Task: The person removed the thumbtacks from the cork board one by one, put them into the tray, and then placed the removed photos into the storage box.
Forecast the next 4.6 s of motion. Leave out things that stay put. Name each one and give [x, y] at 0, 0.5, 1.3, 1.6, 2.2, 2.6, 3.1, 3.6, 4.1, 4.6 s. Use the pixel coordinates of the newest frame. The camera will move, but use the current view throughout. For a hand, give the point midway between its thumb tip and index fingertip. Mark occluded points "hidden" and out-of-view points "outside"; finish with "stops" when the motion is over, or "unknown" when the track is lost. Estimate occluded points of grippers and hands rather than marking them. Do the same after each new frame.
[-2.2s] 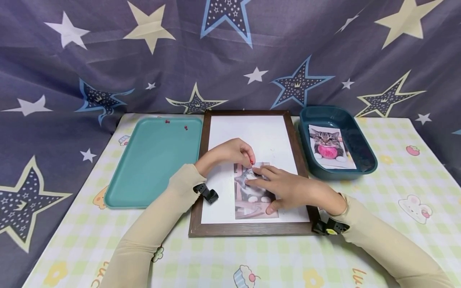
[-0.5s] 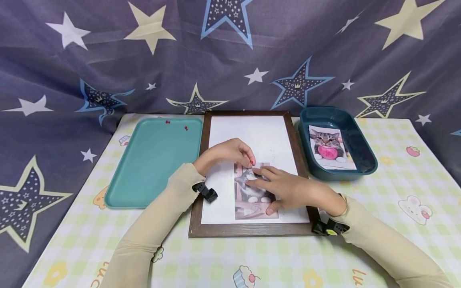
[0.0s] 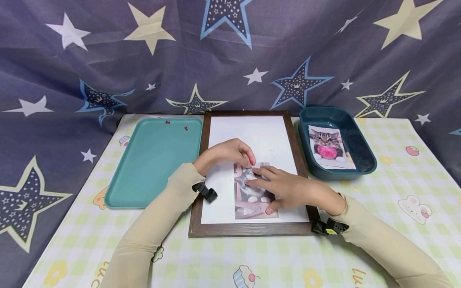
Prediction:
red thumbtack: [251, 163] [251, 163] [251, 163] [251, 162] [251, 163] [252, 163] [248, 155] [233, 136] [201, 117] [177, 113]
left hand: [245, 165] [245, 164] [245, 164] [245, 164] [245, 164] [245, 163] [242, 155] [227, 135] [196, 114] [174, 110]

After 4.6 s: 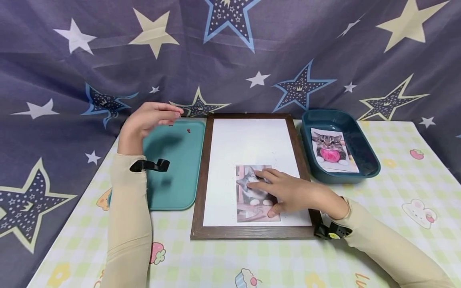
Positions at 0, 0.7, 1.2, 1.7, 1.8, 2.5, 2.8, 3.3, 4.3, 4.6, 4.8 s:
red thumbtack: [180, 115] [170, 124] [169, 131] [168, 135] stops
left hand: [177, 113] [168, 119] [165, 128] [163, 134] [164, 135] [164, 135] [164, 135] [163, 134] [163, 133] stops

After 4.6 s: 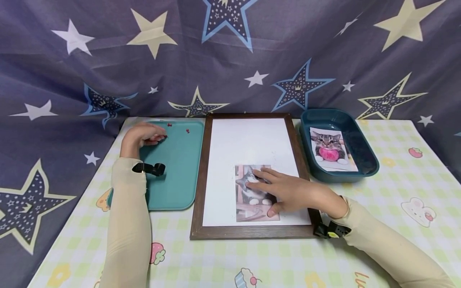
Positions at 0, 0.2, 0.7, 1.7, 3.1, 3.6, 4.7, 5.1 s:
left hand: [163, 133] [162, 130] [187, 121] [237, 152] [241, 160] [237, 162] [235, 171] [234, 172]

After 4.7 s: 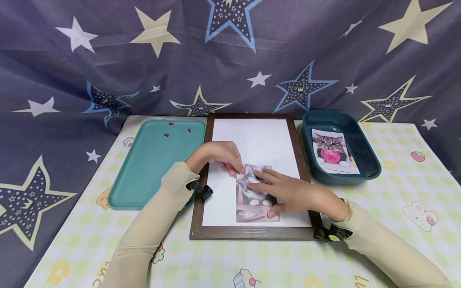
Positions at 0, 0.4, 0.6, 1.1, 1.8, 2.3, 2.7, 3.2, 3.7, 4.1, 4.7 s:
pink photo of a gray and white cat: [256, 193] [256, 193] [256, 192] [255, 190] [256, 187] [256, 186] [256, 185] [257, 183] [258, 180] [263, 173] [266, 153]
left hand: [236, 171] [235, 173] [234, 173] [234, 170] [236, 168] [237, 169] [238, 166] [236, 169] [239, 160] [242, 155] [243, 139]
right hand: [251, 199] [251, 199] [251, 198] [252, 193] [256, 181] [278, 146] [309, 118] [348, 118] [356, 129] stops

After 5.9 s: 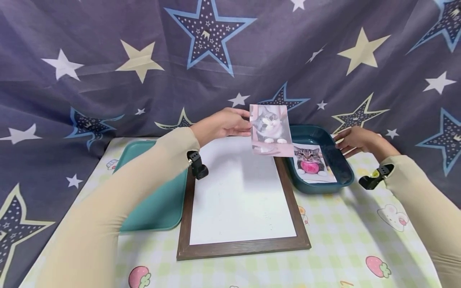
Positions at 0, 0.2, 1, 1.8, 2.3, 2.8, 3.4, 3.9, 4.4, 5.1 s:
pink photo of a gray and white cat: [271, 130] [277, 128] [296, 131] [300, 145] [304, 147] [306, 148] [306, 152] [306, 154] [306, 158] [307, 159]
left hand: [247, 122] [253, 119] [273, 121] [282, 133] [285, 133] [288, 135] [288, 138] stops

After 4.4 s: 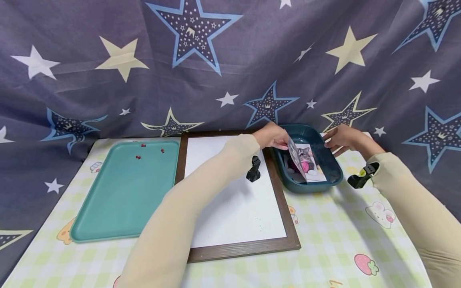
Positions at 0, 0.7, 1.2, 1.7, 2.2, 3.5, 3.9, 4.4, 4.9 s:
left hand: [281, 142] [279, 139] [281, 133] [285, 132] [285, 132] [290, 134] unknown

